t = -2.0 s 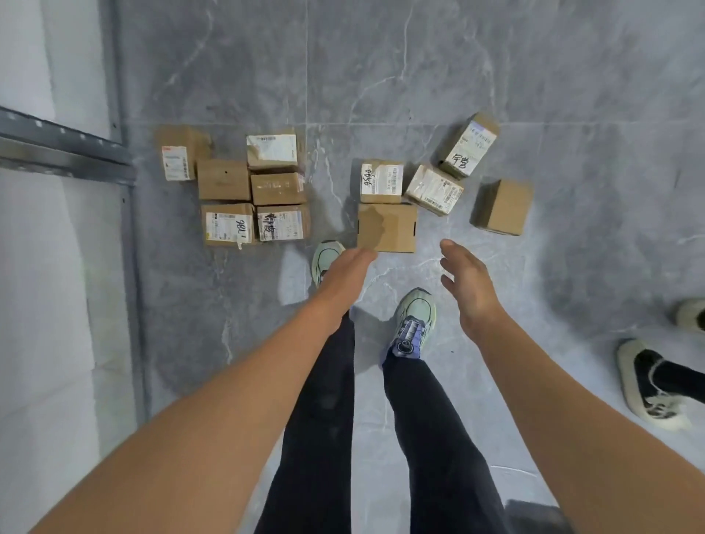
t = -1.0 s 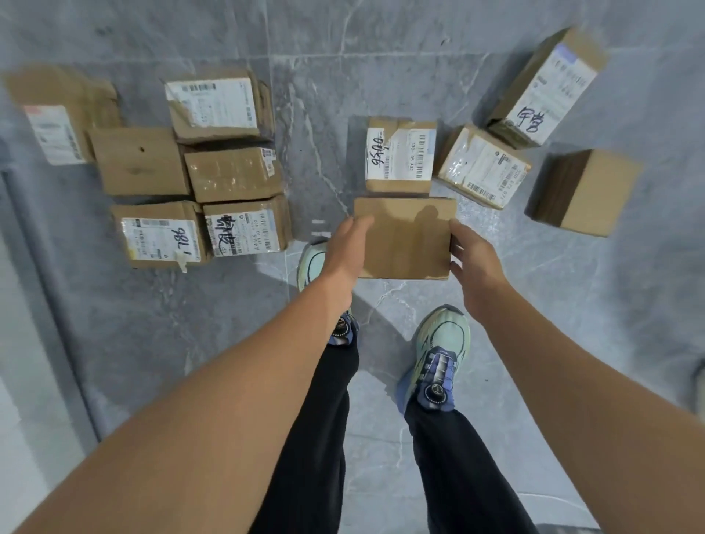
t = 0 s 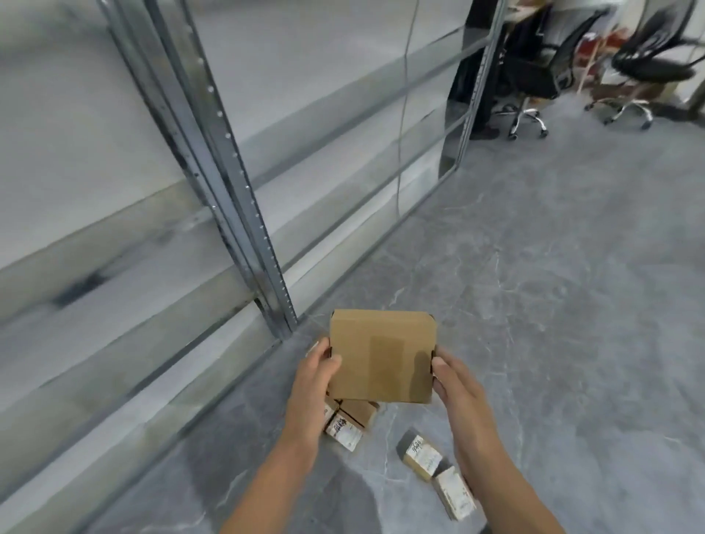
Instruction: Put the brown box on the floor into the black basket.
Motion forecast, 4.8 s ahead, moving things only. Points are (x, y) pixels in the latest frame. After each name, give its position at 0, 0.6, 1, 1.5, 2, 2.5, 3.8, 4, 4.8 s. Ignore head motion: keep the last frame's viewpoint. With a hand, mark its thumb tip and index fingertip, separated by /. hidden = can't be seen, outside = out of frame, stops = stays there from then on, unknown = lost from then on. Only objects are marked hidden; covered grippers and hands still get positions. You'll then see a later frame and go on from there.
plain brown cardboard box: (382, 356) outside outside hidden hidden hidden outside outside outside
left hand: (338, 357)/(335, 334) outside unknown
right hand: (435, 360)/(428, 345) outside outside unknown

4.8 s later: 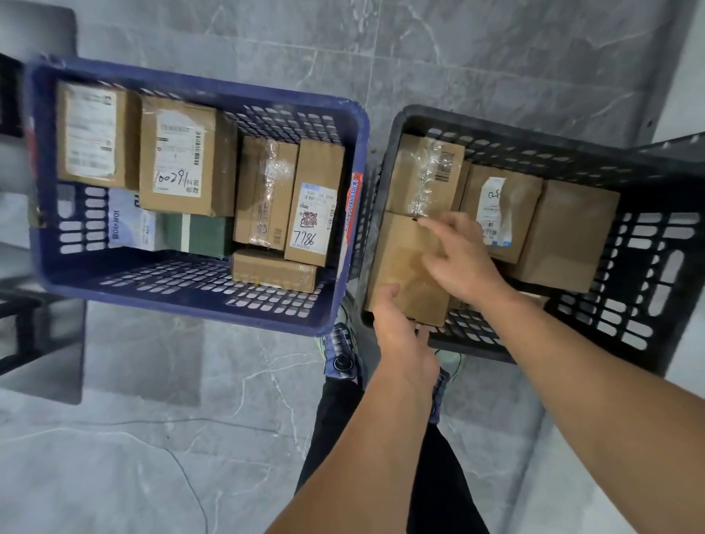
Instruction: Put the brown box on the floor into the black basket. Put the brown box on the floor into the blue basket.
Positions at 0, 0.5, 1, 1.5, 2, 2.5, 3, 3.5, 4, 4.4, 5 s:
left hand: (406, 286)/(415, 290) (419, 288)/(424, 288) (404, 268)/(414, 263) (452, 244)/(440, 232) unknown
right hand: (427, 256)/(419, 223) (444, 271)/(436, 252) (442, 283)/(437, 254) (529, 259)/(529, 221) unknown

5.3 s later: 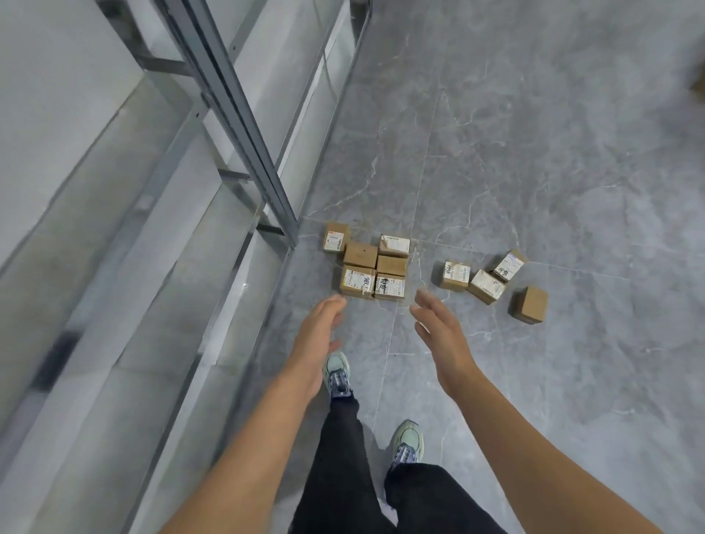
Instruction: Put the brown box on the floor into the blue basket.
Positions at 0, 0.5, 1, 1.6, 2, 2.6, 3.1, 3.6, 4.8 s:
brown box with label marked 1786: (357, 282) (357, 282) (357, 282) (358, 280) (351, 277) (340, 207) (288, 122) (129, 236) outside
left hand: (342, 299)/(349, 295) (330, 236)/(333, 235) (341, 261)/(343, 265) (348, 266)/(350, 273) (341, 266)/(343, 271) (319, 196)/(327, 197) (261, 118)/(262, 109) (81, 287)/(78, 257) unknown
right hand: (412, 307)/(416, 287) (374, 250)/(383, 248) (365, 269)/(374, 273) (362, 273)/(366, 279) (358, 268)/(358, 270) (354, 204)/(349, 196) (323, 108)/(302, 89) (168, 192)/(121, 177) outside

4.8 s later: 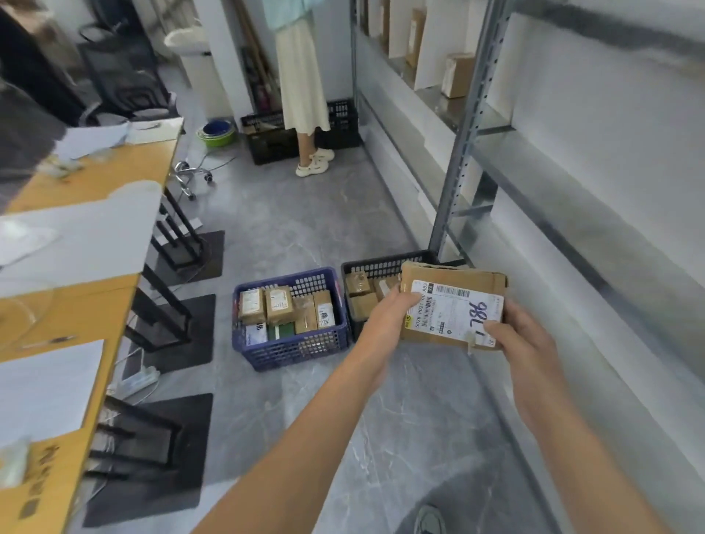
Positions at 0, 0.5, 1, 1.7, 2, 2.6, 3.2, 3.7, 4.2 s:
brown box with label marked 1786: (453, 307) (405, 299) (315, 288) (254, 300) (256, 312) (262, 337) (263, 344) (267, 343) (268, 350)
left hand: (416, 298)/(433, 294) (375, 293)/(385, 288) (274, 277)/(282, 275) (223, 287)/(231, 291) (231, 296)/(240, 299) (237, 315)/(246, 318) (240, 320)/(246, 324) (242, 318)/(246, 316) (240, 313)/(247, 313)
right hand: (489, 326)/(484, 295) (434, 301)/(426, 277) (323, 275)/(313, 259) (245, 268)/(237, 261) (248, 283)/(242, 279) (248, 309)/(246, 306) (250, 311)/(252, 306) (258, 321)/(255, 318) (258, 314)/(256, 312)

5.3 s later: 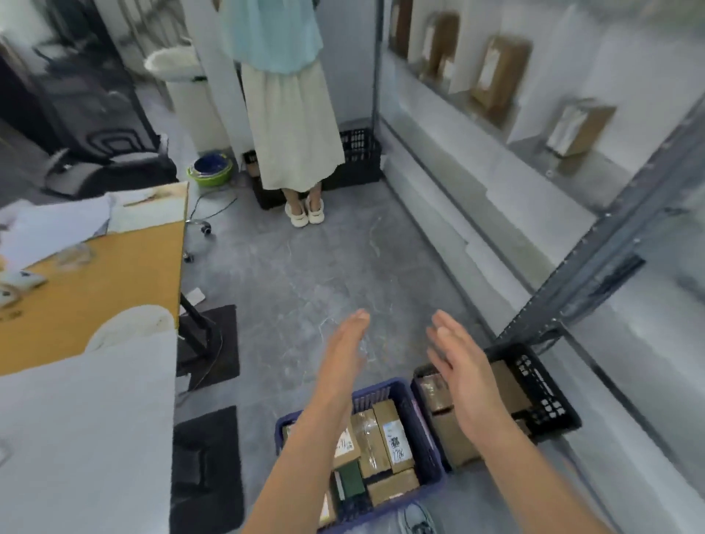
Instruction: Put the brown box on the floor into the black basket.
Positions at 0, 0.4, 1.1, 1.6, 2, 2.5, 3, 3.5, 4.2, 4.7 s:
left hand: (367, 315)/(366, 308) (548, 364)/(543, 349) unknown
right hand: (436, 329)/(436, 308) (670, 445)/(667, 406) unknown

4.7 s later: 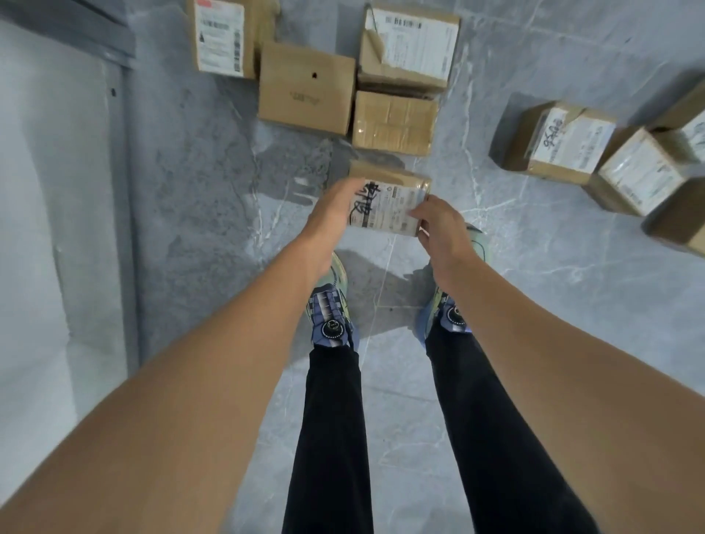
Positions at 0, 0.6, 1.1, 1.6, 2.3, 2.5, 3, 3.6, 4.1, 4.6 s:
brown box with black Chinese characters on label: (388, 201) hidden hidden hidden hidden hidden hidden outside outside outside

